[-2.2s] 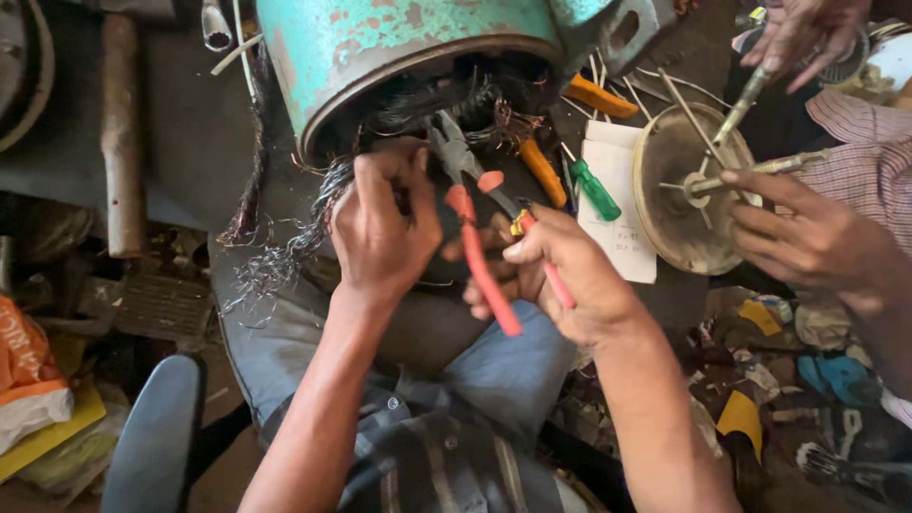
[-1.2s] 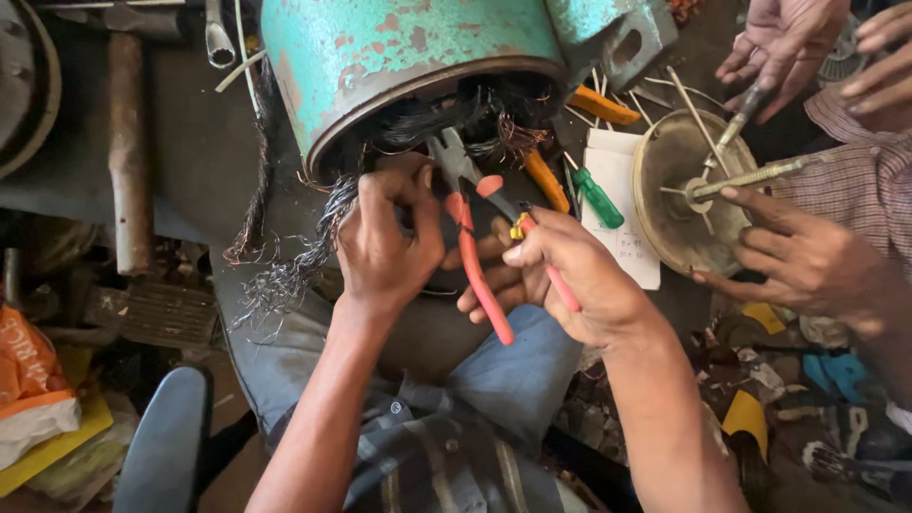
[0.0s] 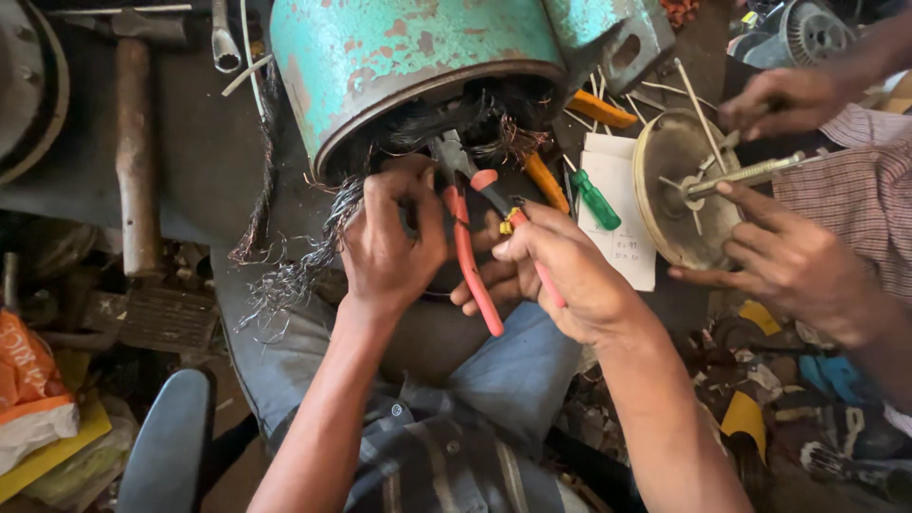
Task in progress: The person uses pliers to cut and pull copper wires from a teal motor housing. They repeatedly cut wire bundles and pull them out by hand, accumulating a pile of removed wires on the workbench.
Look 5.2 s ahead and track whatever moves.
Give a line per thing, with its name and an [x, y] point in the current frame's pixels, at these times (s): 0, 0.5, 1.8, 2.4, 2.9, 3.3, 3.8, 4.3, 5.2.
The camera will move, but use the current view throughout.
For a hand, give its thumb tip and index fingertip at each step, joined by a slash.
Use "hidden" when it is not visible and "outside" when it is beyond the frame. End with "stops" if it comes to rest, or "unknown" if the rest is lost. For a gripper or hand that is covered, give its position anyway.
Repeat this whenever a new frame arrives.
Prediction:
right hand: [509, 249]/[474, 233] [475, 239]/[484, 214] [511, 259]/[473, 231] [526, 237]/[481, 224] [506, 240]/[475, 214] [487, 243]/[496, 216] [513, 232]/[478, 213] [481, 232]/[492, 209] [510, 227]/[472, 210]

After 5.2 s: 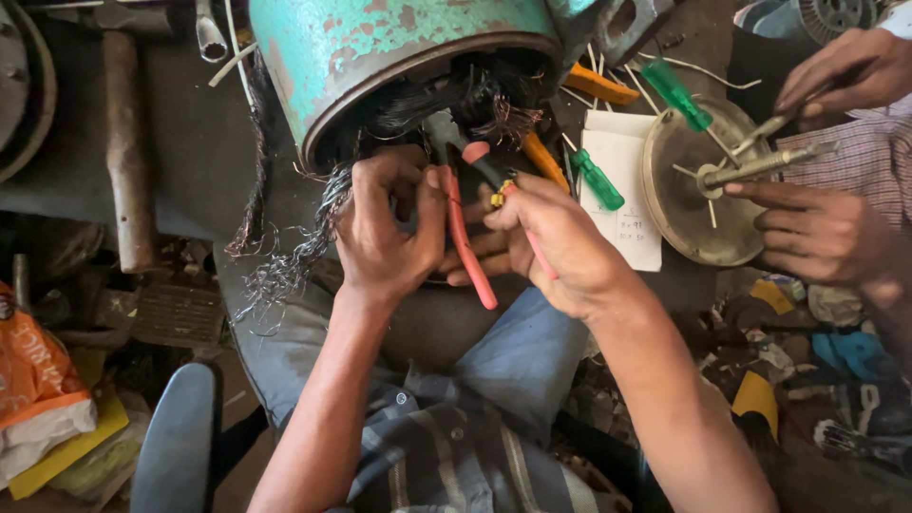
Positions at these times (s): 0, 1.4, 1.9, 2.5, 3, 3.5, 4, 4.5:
red-handled pliers: [469, 182] [495, 234] [493, 242] [462, 318] [454, 317] [449, 319] [458, 326] [464, 321]
bundle of blackened copper wire: [405, 125] [428, 128] [381, 95] [358, 67] [363, 56] [370, 63] [369, 49] [412, 132]
left hand: [432, 171]/[409, 168] [464, 188]/[447, 151] [435, 158]/[411, 100] [427, 155]/[402, 112] [424, 110]/[406, 91] [436, 84]/[420, 98] [440, 73]/[418, 67] [486, 187]/[471, 175]
right hand: [506, 212]/[468, 196] [515, 278]/[494, 254] [542, 308]/[475, 238] [512, 353]/[458, 331] [494, 344]/[441, 322] [489, 352]/[455, 338] [482, 341]/[457, 344] [499, 357]/[487, 349]

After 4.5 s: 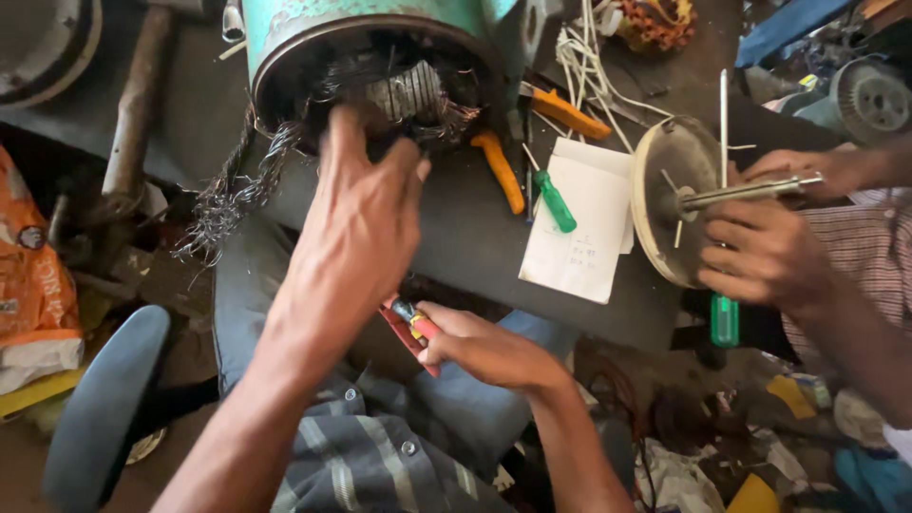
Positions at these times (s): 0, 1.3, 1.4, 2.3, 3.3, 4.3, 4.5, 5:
red-handled pliers: [402, 316] [400, 312] [400, 310] [394, 330] [383, 328] [473, 264] [472, 270] [467, 268]
bundle of blackened copper wire: [356, 108] [344, 114] [349, 109] [368, 83] [334, 181] [277, 263] [317, 203] [332, 178]
left hand: [419, 173]/[410, 161] [324, 213]/[343, 162] [386, 167]/[385, 134] [407, 101]/[391, 105] [365, 254]/[364, 242] [228, 324]/[251, 280] [327, 210]/[289, 184] [333, 202]/[327, 194]
right hand: [425, 358]/[422, 351] [429, 361]/[415, 346] [435, 359]/[402, 316] [424, 379]/[436, 364] [420, 378]/[418, 367] [510, 334]/[479, 243] [504, 338]/[469, 257] [500, 336]/[461, 258]

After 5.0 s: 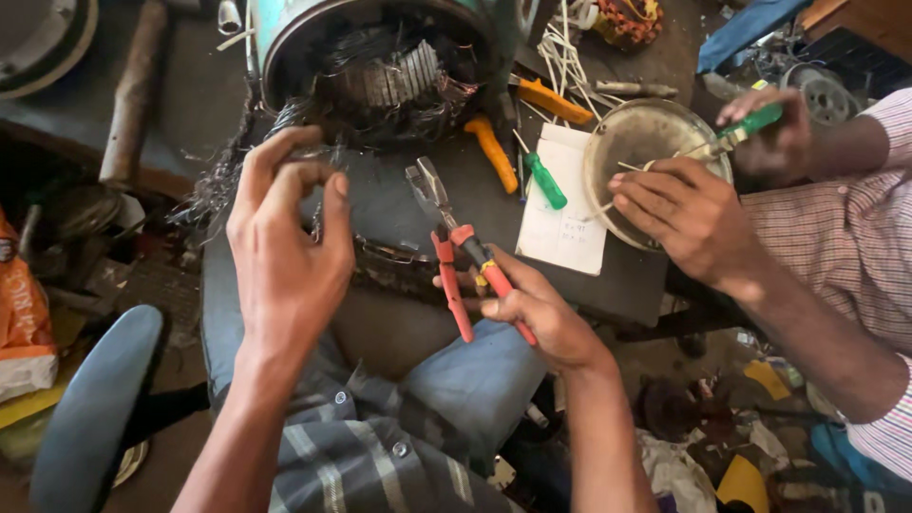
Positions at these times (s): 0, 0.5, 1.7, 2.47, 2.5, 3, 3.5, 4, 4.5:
bundle of blackened copper wire: [333, 164] [330, 195] [334, 171] [251, 189] stops
left hand: [335, 184]/[329, 177] [321, 270]/[315, 255] [374, 247]/[367, 231] [406, 267]/[398, 242] [405, 257]/[398, 231] [358, 186]/[364, 120] [378, 215]/[381, 139] [405, 156]/[393, 138] [383, 135]/[374, 114]

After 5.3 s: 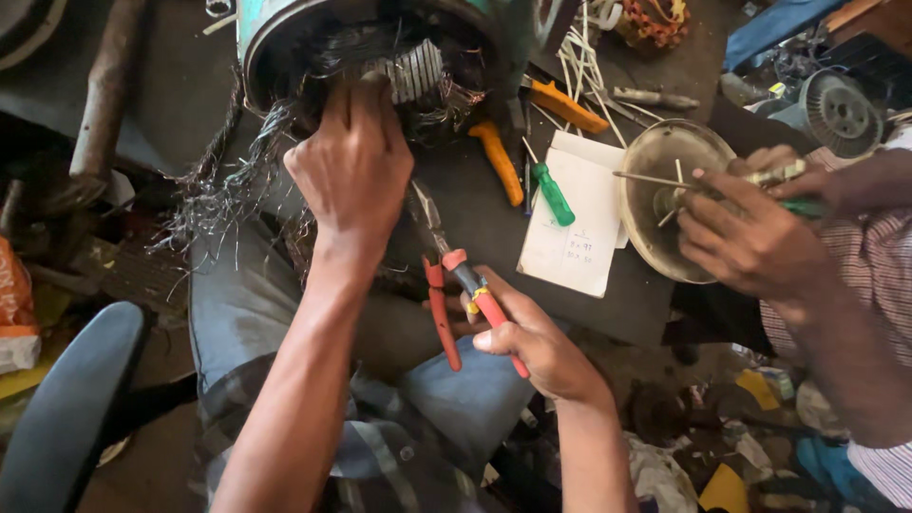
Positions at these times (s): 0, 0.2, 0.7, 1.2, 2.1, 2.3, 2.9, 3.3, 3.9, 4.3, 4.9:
red-handled pliers: [450, 276] [456, 274] [449, 210] [464, 204] [447, 213] [435, 217] [435, 213] [435, 208] [427, 203] [420, 207] [434, 213]
left hand: [381, 92]/[378, 79] [382, 90]/[379, 83] [383, 119]/[384, 109] [394, 120]/[388, 106] [398, 132]/[394, 118] [395, 131]/[389, 120] [386, 129]/[384, 128] [383, 132]/[386, 120] [382, 130]/[383, 119] [390, 143]/[386, 135] [375, 124]/[377, 122]
right hand: [495, 341]/[452, 262] [497, 340]/[457, 255] [500, 268]/[450, 221] [528, 252]/[474, 220] [478, 274]/[450, 249] [443, 281]/[432, 256] [453, 280]/[426, 221] [470, 269]/[435, 215] [452, 271]/[422, 228] [421, 269]/[433, 251] [457, 276]/[422, 236]

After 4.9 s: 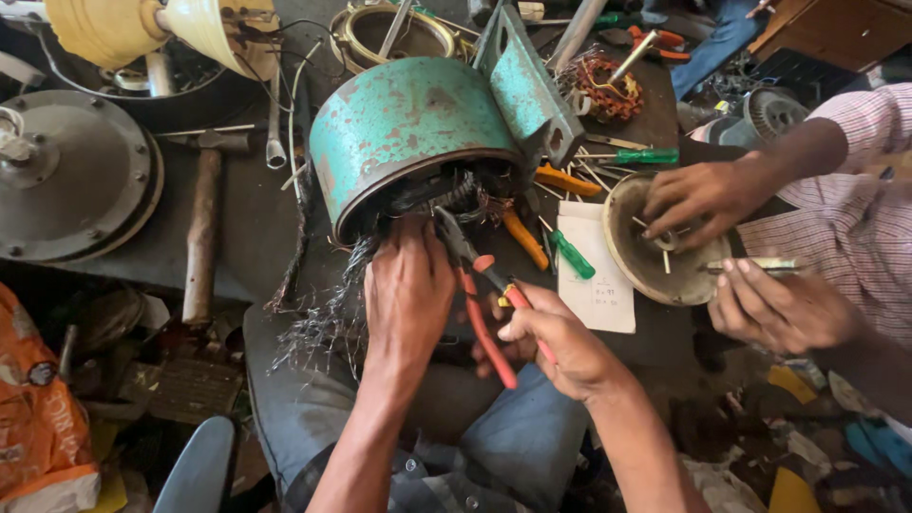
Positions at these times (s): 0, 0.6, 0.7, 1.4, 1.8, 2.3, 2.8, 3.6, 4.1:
red-handled pliers: [480, 282] [476, 276] [475, 276] [479, 286] [481, 277] [486, 268] [498, 258] [495, 286] [487, 283]
right hand: [511, 329]/[473, 302] [505, 324]/[484, 300] [505, 327]/[485, 303] [498, 331]/[471, 300] [521, 321]/[488, 296] [517, 310]/[499, 297] [506, 296]/[507, 273] [526, 329]/[510, 310] [523, 334]/[508, 320]

